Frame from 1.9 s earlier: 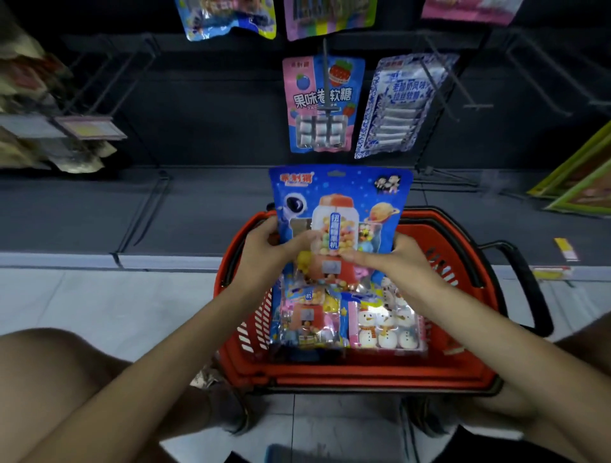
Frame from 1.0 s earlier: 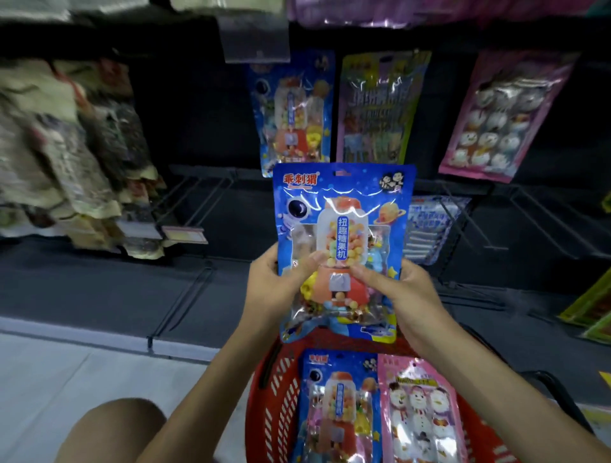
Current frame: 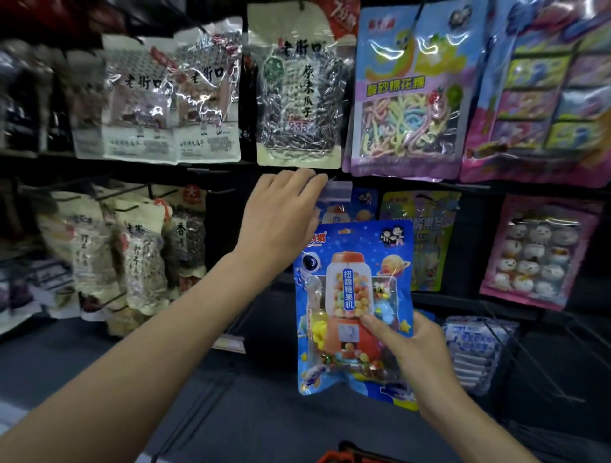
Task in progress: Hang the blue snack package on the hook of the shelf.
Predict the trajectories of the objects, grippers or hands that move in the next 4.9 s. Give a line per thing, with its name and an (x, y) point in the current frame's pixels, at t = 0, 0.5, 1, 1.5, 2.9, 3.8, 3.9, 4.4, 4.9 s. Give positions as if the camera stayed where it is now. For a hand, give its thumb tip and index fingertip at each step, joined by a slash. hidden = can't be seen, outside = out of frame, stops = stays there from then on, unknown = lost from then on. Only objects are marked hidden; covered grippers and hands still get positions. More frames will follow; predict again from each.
blue candy-machine snack package: (353, 307) (334, 287) (322, 276) (322, 273) (335, 244) (329, 246) stops
clear plastic price tag holder: (329, 190) (328, 179) (328, 179) (328, 178) (331, 180) (329, 180) (329, 184) (319, 196) (319, 196)
left hand: (311, 209)/(315, 177) (320, 176)/(321, 185) (322, 173)/(319, 181) (320, 173)/(317, 183) (321, 175)/(316, 184) (316, 173)/(316, 176) (315, 181)/(317, 180) (297, 264)/(295, 241) (316, 244)/(285, 228)
right hand: (366, 315)/(370, 309) (349, 293)/(353, 286) (337, 281)/(340, 274) (335, 279)/(339, 271) (338, 241)/(361, 242) (350, 276)/(367, 252) (349, 275)/(368, 251) (352, 253)/(376, 243) (352, 245)/(364, 238)

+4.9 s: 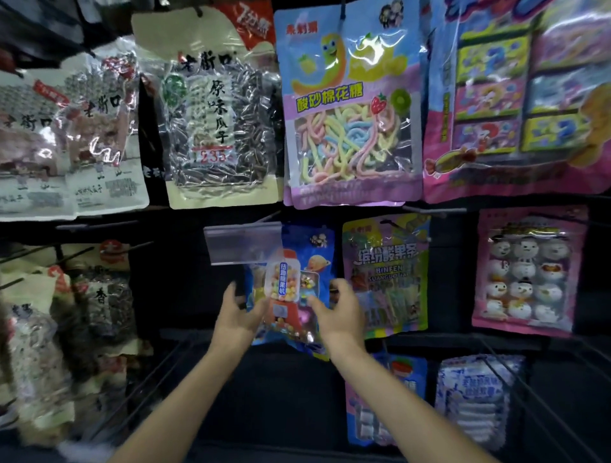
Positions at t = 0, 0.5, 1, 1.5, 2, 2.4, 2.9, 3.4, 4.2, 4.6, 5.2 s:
blue candy-machine snack package: (287, 289) (290, 287) (286, 290) (314, 369) stops
left hand: (268, 296)/(232, 279) (268, 313)/(258, 296) (261, 319)/(240, 296) (283, 368)/(270, 322) outside outside outside outside outside outside outside
right hand: (313, 291)/(327, 280) (316, 288)/(330, 277) (319, 291)/(332, 278) (337, 320)/(357, 294) outside outside outside outside outside outside outside

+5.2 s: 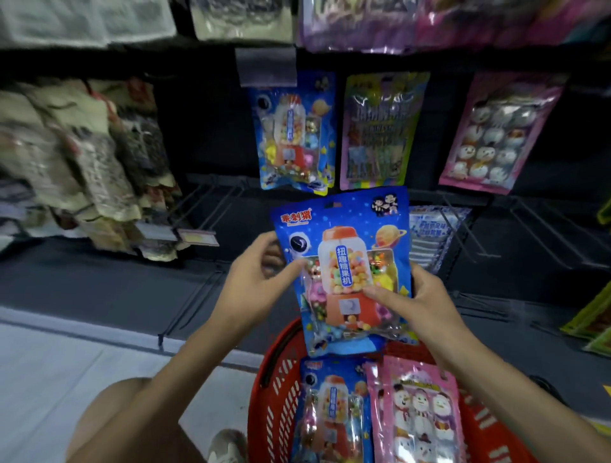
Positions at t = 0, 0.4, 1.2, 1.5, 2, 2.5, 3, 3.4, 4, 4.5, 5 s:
blue candy-machine snack package: (349, 272) (327, 225) (293, 178) (287, 161) (286, 160) (296, 150) (298, 144) (299, 143) (298, 146) (297, 147) (295, 152)
clear plastic price tag holder: (266, 67) (266, 67) (268, 45) (269, 47) (269, 49) (272, 50) (272, 50) (272, 51) (273, 53) (270, 57) (268, 73)
left hand: (303, 259)/(292, 238) (238, 117)/(229, 56) (243, 37)/(257, 37) (240, 40)/(259, 44) (241, 42)/(259, 47) (242, 45)/(259, 48) (244, 47)/(257, 50) (244, 47)/(258, 50) (244, 47)/(258, 49) (244, 58)/(257, 51) (276, 157)/(280, 130)
right hand: (368, 288)/(372, 268) (342, 237)/(353, 222) (303, 173)/(312, 164) (292, 151)/(302, 148) (289, 148)/(300, 148) (301, 142)/(307, 139) (304, 136)/(312, 134) (304, 139)/(318, 136) (302, 144)/(319, 141) (301, 156)/(328, 139) (322, 196)/(342, 161)

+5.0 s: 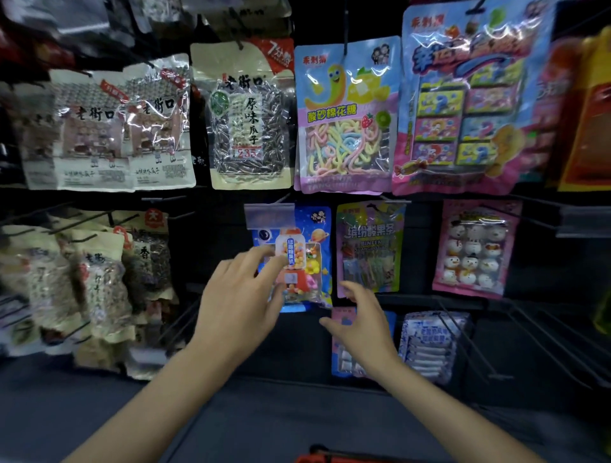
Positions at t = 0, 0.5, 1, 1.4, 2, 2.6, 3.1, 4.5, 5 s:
blue candy-machine snack package: hidden outside outside outside outside outside outside (308, 343) (298, 324)
clear plastic price tag holder: (270, 216) (270, 216) hidden hidden hidden hidden hidden (270, 216) (274, 202)
left hand: (276, 288)/(280, 263) outside/(353, 412) outside outside outside outside outside (239, 239)/(244, 200) (247, 203)/(257, 199)
right hand: (321, 317)/(338, 282) outside/(395, 397) outside outside outside outside outside (325, 349)/(337, 322) (313, 328)/(323, 311)

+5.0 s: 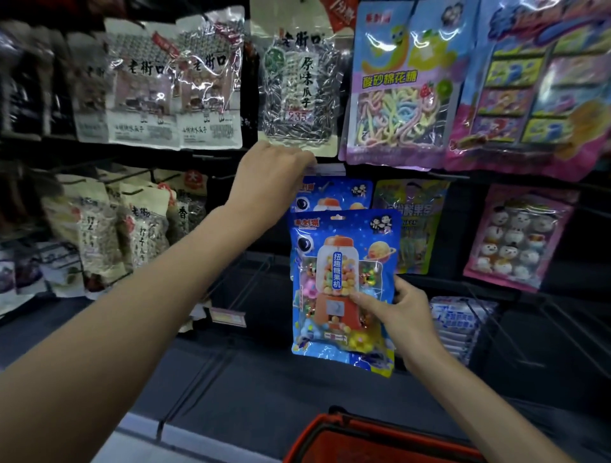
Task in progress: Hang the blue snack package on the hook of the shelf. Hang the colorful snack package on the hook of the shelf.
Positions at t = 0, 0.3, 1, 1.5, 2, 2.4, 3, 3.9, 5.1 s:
blue candy-machine snack package: (342, 288) (331, 264) (320, 255) (319, 255) (325, 243) (326, 238) (325, 239) (318, 241) (318, 241)
clear plastic price tag holder: (323, 169) (324, 167) (322, 169) (323, 170) (322, 171) (323, 171) (323, 171) (323, 183) (323, 183)
left hand: (298, 167)/(307, 164) (310, 163)/(311, 163) (308, 162)/(312, 164) (309, 161)/(313, 162) (308, 163)/(311, 164) (309, 165)/(312, 164) (309, 164)/(310, 163) (298, 212)/(302, 180) outside
right hand: (353, 295)/(362, 280) (345, 272)/(352, 254) (326, 258)/(340, 243) (322, 254)/(340, 243) (331, 248)/(341, 239) (332, 248)/(341, 239) (332, 246)/(349, 238) (346, 259)/(366, 245) outside

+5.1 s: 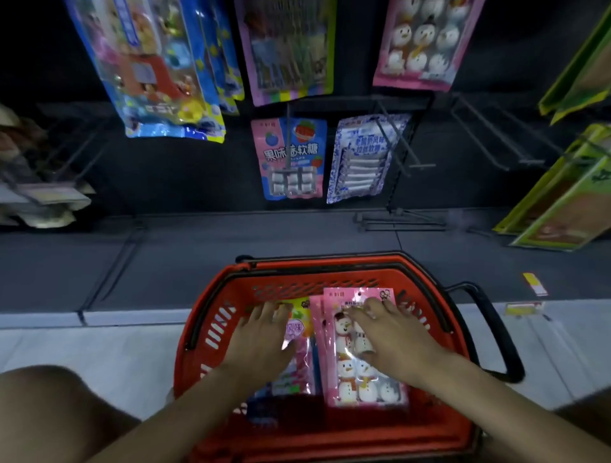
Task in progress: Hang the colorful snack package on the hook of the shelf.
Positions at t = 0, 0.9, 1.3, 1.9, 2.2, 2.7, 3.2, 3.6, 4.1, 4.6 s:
colorful green fruit candy package: (291, 348) (283, 350) (282, 345) (280, 317) (284, 285) (328, 222) (338, 159) (303, 65) (287, 30) (289, 31)
left hand: (296, 338)/(291, 303) (295, 355)/(274, 344) (284, 349)/(268, 338) (276, 320)/(263, 319) (273, 284)/(269, 277) (277, 231)/(276, 226) (275, 168)/(266, 155) (267, 107)/(268, 98) (255, 68)/(253, 60) (259, 50)/(231, 36)
right hand: (355, 348)/(347, 303) (371, 367)/(370, 319) (371, 368)/(368, 320) (363, 368)/(363, 323) (319, 303)/(323, 282) (353, 234)/(356, 230) (360, 169)/(366, 174) (337, 86)/(340, 76) (325, 47)/(327, 41) (316, 35)/(329, 33)

